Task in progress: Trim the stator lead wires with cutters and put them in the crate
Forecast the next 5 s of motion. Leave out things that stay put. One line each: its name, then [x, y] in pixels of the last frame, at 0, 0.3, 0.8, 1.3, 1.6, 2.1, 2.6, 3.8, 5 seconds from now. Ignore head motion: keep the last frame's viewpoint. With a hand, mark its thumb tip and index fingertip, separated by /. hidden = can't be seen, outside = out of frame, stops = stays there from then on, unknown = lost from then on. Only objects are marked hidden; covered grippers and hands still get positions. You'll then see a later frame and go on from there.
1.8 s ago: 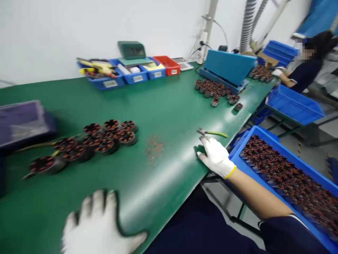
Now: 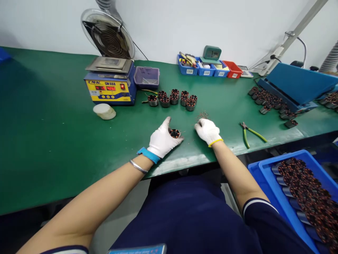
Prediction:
left hand: [183, 137]/[170, 117] [183, 136]/[169, 117] [178, 142]/[164, 112] [177, 136]/[167, 116] [176, 137]/[166, 115] [174, 138]/[165, 115] [170, 138]/[165, 116] [174, 136]/[174, 132] [174, 135]/[176, 134]
right hand: [195, 125]/[196, 128] [182, 131]/[178, 122] [179, 132]/[180, 130] [181, 122]/[186, 122] [180, 128]/[182, 131] [177, 127]/[178, 130] [176, 136]/[175, 132] [177, 133]/[179, 135] [181, 132]/[181, 121]

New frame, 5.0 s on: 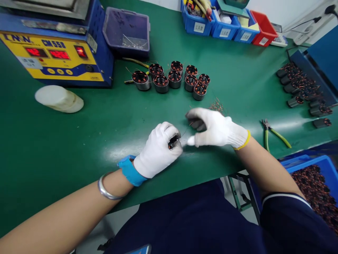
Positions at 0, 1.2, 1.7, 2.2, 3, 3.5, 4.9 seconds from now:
copper-wound stator: [174, 141] [173, 140] [177, 140] [179, 152] [175, 149] [178, 154] [165, 143]
left hand: [176, 141]/[178, 141] [176, 142]/[176, 129] [182, 146]/[177, 134] [179, 163]/[166, 158] [183, 152]/[180, 133] [168, 147]/[166, 155] [179, 152]/[173, 133]
right hand: [186, 140]/[186, 119] [177, 139]/[180, 145] [187, 140]/[186, 144] [190, 149]/[189, 152] [186, 150]/[188, 152] [189, 152]/[192, 157] [213, 131]/[208, 131]

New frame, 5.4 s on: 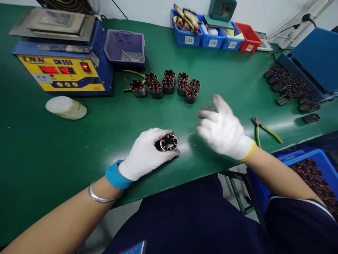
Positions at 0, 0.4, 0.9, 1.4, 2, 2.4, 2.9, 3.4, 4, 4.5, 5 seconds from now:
green-handled cutters: [261, 128] [258, 129] [260, 135] [244, 134] [205, 131] [190, 140] [192, 141] [237, 130] [246, 134] stops
copper-wound stator: [168, 144] [163, 135] [161, 132] [163, 130] [166, 129] [166, 130] [164, 135] [169, 136] [186, 143] stops
left hand: [176, 149]/[171, 134] [172, 141]/[167, 129] [169, 132]/[167, 133] [170, 130]/[169, 131] [174, 129]/[172, 132] [173, 129]/[174, 129] [176, 137]/[166, 127] [179, 140]/[171, 126] [176, 145]/[178, 142] [174, 138]/[165, 149] [156, 116]/[152, 127]

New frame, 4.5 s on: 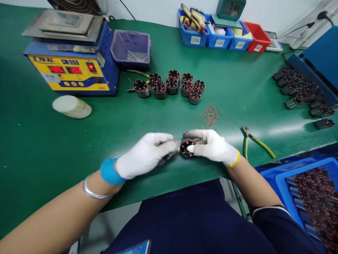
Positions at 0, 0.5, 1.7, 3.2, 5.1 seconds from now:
green-handled cutters: [251, 139] [251, 139] [251, 139] [251, 139] [195, 133]
copper-wound stator: [187, 148] [187, 148] [185, 146] [179, 148] [180, 149]
left hand: [175, 141]/[165, 152] [157, 119]/[153, 130] [155, 124]/[145, 139] [169, 117]/[167, 115] [183, 140]/[181, 121]
right hand: [186, 151]/[182, 136] [186, 150]/[181, 137] [184, 149]/[180, 136] [176, 162]/[182, 140] [202, 132]/[196, 126]

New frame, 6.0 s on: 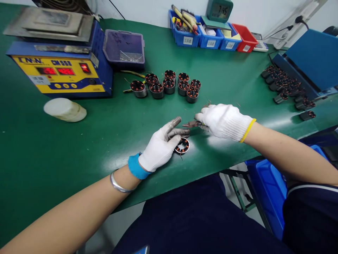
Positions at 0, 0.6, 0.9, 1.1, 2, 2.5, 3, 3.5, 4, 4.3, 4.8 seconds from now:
green-handled cutters: [200, 124] [189, 127] [190, 128] [209, 123] [236, 137] stops
copper-wound stator: [182, 145] [182, 145] [182, 145] [181, 146] [239, 116] hidden hidden hidden hidden hidden hidden
copper-wound stator: [192, 95] [192, 95] [192, 95] [192, 95] [192, 95] [189, 94] [168, 146] [168, 145] [168, 146] [169, 146] [166, 148]
left hand: [184, 136]/[179, 118] [183, 135]/[178, 116] [184, 136]/[179, 117] [178, 132]/[168, 112] [185, 112]/[165, 90] [198, 98]/[183, 80] [176, 152]/[158, 119] [178, 148]/[160, 117] [177, 152]/[154, 116] [177, 150]/[156, 115] [171, 157]/[161, 118]
right hand: [202, 123]/[200, 120] [198, 116]/[194, 118] [198, 119]/[197, 120] [210, 127]/[213, 121] [235, 120]/[238, 115] [236, 110]/[246, 100] [176, 143]/[178, 135] [184, 135]/[189, 132] [179, 130]/[182, 120] [175, 136]/[175, 138] [173, 155]/[172, 135]

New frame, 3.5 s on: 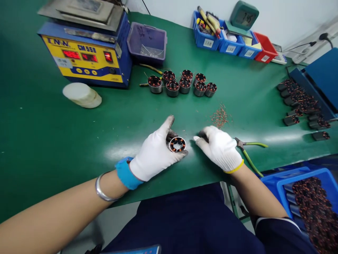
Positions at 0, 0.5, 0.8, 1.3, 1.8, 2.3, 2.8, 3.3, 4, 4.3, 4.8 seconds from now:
copper-wound stator: [177, 145] [177, 147] [177, 146] [175, 148] [175, 148] [176, 149] [176, 150] [180, 151] [179, 150] [181, 152] [189, 163]
left hand: [186, 151]/[173, 116] [185, 154]/[167, 114] [186, 152]/[169, 114] [179, 159]/[175, 117] [179, 151]/[185, 142] [180, 151]/[186, 144] [180, 154]/[186, 145] [184, 151]/[188, 150] [181, 160]/[189, 139] [179, 141]/[184, 138] [180, 177]/[182, 167]
right hand: [194, 138]/[198, 135] [190, 132]/[194, 122] [186, 138]/[185, 140] [181, 157]/[182, 136] [192, 149]/[189, 149] [205, 150]/[206, 149] [186, 150]/[185, 151] [198, 147]/[198, 153] [186, 154]/[188, 157] [194, 156]/[193, 161] [203, 165]/[200, 167]

